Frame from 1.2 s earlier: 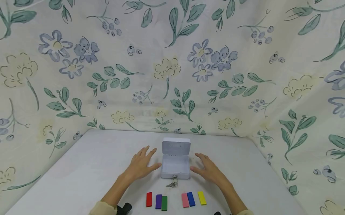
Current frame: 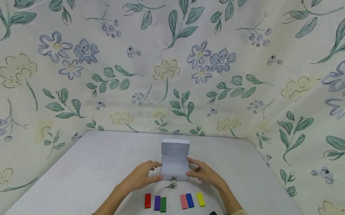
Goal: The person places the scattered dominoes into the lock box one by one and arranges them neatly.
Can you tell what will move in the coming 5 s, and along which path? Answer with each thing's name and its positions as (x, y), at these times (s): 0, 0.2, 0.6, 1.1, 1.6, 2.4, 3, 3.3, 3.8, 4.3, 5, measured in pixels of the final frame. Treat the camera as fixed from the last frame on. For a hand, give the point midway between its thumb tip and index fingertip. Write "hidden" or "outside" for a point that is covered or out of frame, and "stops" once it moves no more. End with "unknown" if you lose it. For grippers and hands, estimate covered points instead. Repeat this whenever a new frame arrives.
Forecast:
red domino: (148, 201) (148, 201) (148, 201) (148, 201) (148, 200) (148, 200) (149, 194) (154, 188) (159, 179) (164, 175) (168, 167)
left hand: (159, 173) (156, 182) (148, 197) (145, 203) (144, 202) (144, 202) (147, 196) (151, 189) (156, 180) (160, 176) (165, 169)

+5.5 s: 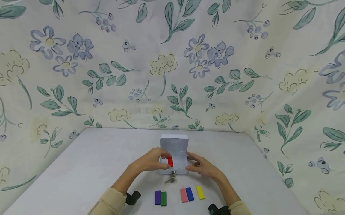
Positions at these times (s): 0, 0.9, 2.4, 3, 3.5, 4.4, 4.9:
red domino: (170, 162) (180, 160) (184, 162) stops
left hand: (167, 163) (176, 160) (180, 163) (180, 163) (180, 163) (170, 166) (161, 174)

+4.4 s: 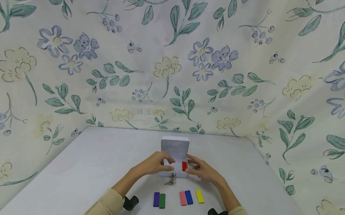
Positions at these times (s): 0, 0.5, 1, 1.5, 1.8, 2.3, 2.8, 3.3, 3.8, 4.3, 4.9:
purple domino: (156, 199) (156, 199) (156, 199) (156, 199) (156, 199) (156, 199) (156, 199) (158, 198) (157, 198) (157, 195) (160, 187)
left hand: (170, 167) (161, 175) (156, 182) (155, 190) (154, 195) (154, 200) (154, 201) (154, 200) (153, 200) (153, 195) (156, 188)

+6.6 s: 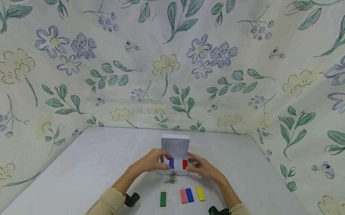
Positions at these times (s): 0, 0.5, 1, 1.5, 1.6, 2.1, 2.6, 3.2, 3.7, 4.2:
purple domino: (171, 163) (175, 161) (178, 161) (180, 162) (180, 162) (181, 164) stops
left hand: (168, 164) (172, 162) (175, 162) (176, 163) (176, 163) (177, 164) (178, 164) (177, 165) (176, 165) (172, 165)

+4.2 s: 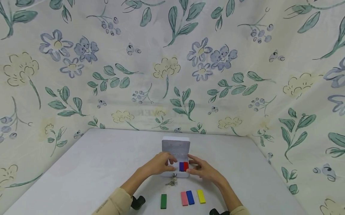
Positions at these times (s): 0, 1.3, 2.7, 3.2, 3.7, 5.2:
green domino: (164, 201) (164, 201) (164, 201) (163, 201) (163, 200) (171, 181)
left hand: (173, 166) (166, 187) (162, 205) (162, 202) (162, 202) (168, 183)

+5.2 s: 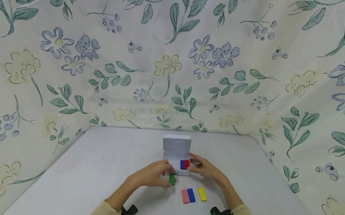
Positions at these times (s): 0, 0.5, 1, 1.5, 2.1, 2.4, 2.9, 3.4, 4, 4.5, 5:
green domino: (172, 179) (174, 174) (174, 169) (175, 166) (176, 162) (177, 161) (177, 161) (178, 163) stops
left hand: (170, 181) (171, 175) (171, 171) (172, 167) (173, 163) (174, 163) (174, 162) (175, 163) stops

